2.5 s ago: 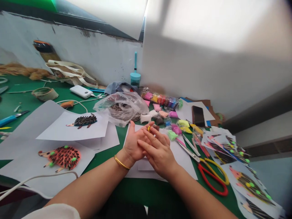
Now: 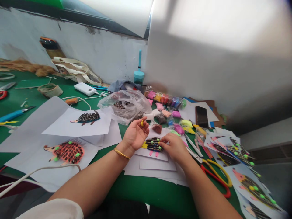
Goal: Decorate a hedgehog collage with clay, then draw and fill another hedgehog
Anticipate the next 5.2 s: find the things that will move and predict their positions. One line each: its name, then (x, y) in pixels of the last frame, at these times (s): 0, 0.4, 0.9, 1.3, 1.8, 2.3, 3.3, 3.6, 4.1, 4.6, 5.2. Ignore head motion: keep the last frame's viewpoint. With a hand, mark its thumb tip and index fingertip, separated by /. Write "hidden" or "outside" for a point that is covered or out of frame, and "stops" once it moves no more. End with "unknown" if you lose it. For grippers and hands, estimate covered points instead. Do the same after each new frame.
small lump of yellow clay: (142, 123) (142, 123) (149, 124) (161, 141) (163, 137) (159, 138) (146, 127) stops
left hand: (143, 120)/(145, 117) (142, 120)/(145, 117) (150, 125)/(151, 120) (165, 134)/(164, 129) (166, 136)/(162, 143) (167, 139)/(161, 143) (142, 122)/(148, 127) (137, 120)/(148, 126) stops
right hand: (160, 142)/(160, 143) (162, 141)/(160, 143) (163, 138)/(163, 141) (161, 141)/(159, 141) (164, 139)/(163, 137) (165, 141)/(164, 143) (143, 158)/(142, 140) (142, 161)/(141, 140) (142, 160)/(143, 138) (142, 162)/(141, 141) (144, 159)/(141, 142)

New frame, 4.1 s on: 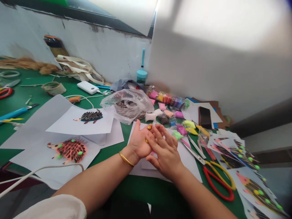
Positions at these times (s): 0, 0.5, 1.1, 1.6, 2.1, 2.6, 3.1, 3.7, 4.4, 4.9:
small lump of yellow clay: (149, 127) (149, 127) (149, 127) (148, 126) (151, 129) (146, 126) (142, 124) stops
tiny yellow clay ball: (146, 141) hidden hidden hidden (148, 146) (169, 133) (161, 136) (155, 139) stops
left hand: (139, 119)/(151, 125) (139, 120)/(151, 125) (139, 120)/(149, 126) (139, 119)/(149, 126) (145, 121)/(158, 127) (141, 118)/(143, 118) (143, 119)/(145, 118) stops
right hand: (144, 160)/(145, 138) (145, 162)/(144, 141) (146, 159)/(144, 142) (148, 158)/(144, 143) (151, 149)/(147, 144) (170, 134)/(168, 132) (162, 137)/(160, 137) (157, 137)/(155, 138) stops

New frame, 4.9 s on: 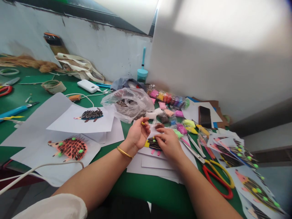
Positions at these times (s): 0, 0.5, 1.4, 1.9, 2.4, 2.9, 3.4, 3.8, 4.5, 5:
small plastic bag of yellow clay: (192, 130) (192, 130) (192, 130) (192, 130) (192, 130) (192, 130) (192, 130) (191, 128) (170, 132) (169, 132)
small lump of yellow clay: (144, 123) hidden hidden hidden hidden hidden hidden hidden (164, 130) hidden
left hand: (144, 118)/(147, 119) (157, 124)/(157, 120) (167, 132)/(167, 137) (169, 137)/(165, 140) (168, 135)/(165, 139) (167, 135)/(162, 137) (168, 135)/(168, 136) (167, 135)/(163, 133) (166, 134)/(164, 132) (161, 132)/(162, 131)
right hand: (157, 137)/(154, 137) (169, 134)/(165, 128) (168, 137)/(163, 128) (166, 139)/(165, 135) (166, 139)/(164, 135) (165, 140)/(160, 133) (165, 139)/(162, 130) (193, 132)/(190, 124) (170, 136)/(171, 126) (173, 135)/(170, 131)

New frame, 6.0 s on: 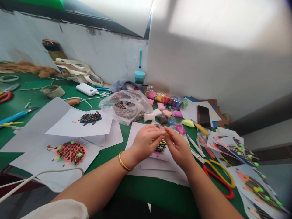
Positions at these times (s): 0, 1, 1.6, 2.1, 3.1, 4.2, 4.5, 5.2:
small plastic bag of yellow clay: (164, 133) (167, 141) (165, 144) (164, 140) (165, 134) (189, 129) stops
left hand: (164, 137)/(168, 135) (164, 135)/(165, 135) (164, 137)/(158, 140) (167, 141)/(162, 140) (160, 130)/(157, 132) (147, 130)/(148, 131) (142, 133)/(142, 134) (142, 134)/(143, 134)
right hand: (166, 139)/(164, 127) (161, 142)/(163, 136) (156, 148)/(158, 139) (159, 142)/(159, 145) (164, 139)/(163, 133) (174, 134)/(171, 134) (170, 139)/(165, 137) (169, 138)/(165, 137)

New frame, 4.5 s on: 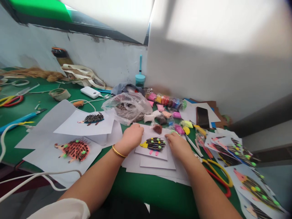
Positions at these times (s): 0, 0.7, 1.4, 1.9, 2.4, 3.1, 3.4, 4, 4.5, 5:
hedgehog collage card with yellow head: (153, 145) (153, 148) (156, 150) (175, 159) (228, 172) (250, 185) stops
small blank white card: (157, 162) (157, 162) (157, 162) (157, 162) (157, 162) (157, 162) (157, 162) (156, 151) (153, 150) (158, 149)
left hand: (142, 133)/(142, 134) (142, 134)/(142, 134) (145, 134)/(147, 135) (161, 142)/(161, 138) (166, 146)/(166, 144) (160, 148)/(161, 144) (150, 163)/(156, 144) (147, 143)/(146, 144) (147, 138)/(147, 135) (151, 162)/(152, 160)
right hand: (169, 139)/(164, 137) (167, 138)/(164, 137) (171, 145)/(168, 144) (184, 152)/(180, 149) (249, 174)/(241, 169) (218, 171)/(213, 164) (184, 165)/(180, 156) (163, 161)/(161, 162) stops

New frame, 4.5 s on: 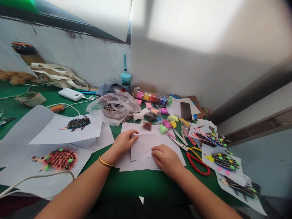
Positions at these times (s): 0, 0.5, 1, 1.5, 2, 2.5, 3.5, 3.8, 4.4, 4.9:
small blank white card: (144, 147) (147, 145) (152, 147) (148, 149) stops
white marker pen: (180, 137) (180, 137) (180, 137) (178, 132) (162, 137) (163, 137) (162, 140) (161, 140) (162, 142) (152, 145)
small marker cap: hidden hidden hidden hidden (150, 139) (152, 139) (139, 140) (141, 141) hidden hidden
left hand: (138, 137)/(138, 133) (144, 159)/(144, 157) (141, 155)/(143, 157) (150, 166)/(147, 159) (151, 141)/(149, 141) (153, 141)/(147, 142) (137, 141)/(136, 138) (144, 145)/(143, 136) (132, 137)/(137, 136) (138, 145)/(139, 137)
right hand: (154, 155)/(151, 155) (156, 155)/(153, 156) (162, 151)/(163, 145) (183, 135)/(182, 134) (164, 138)/(163, 135) (160, 131)/(158, 137) (163, 136)/(159, 137) (162, 136)/(159, 138) (161, 138)/(157, 138) (150, 146)/(150, 143)

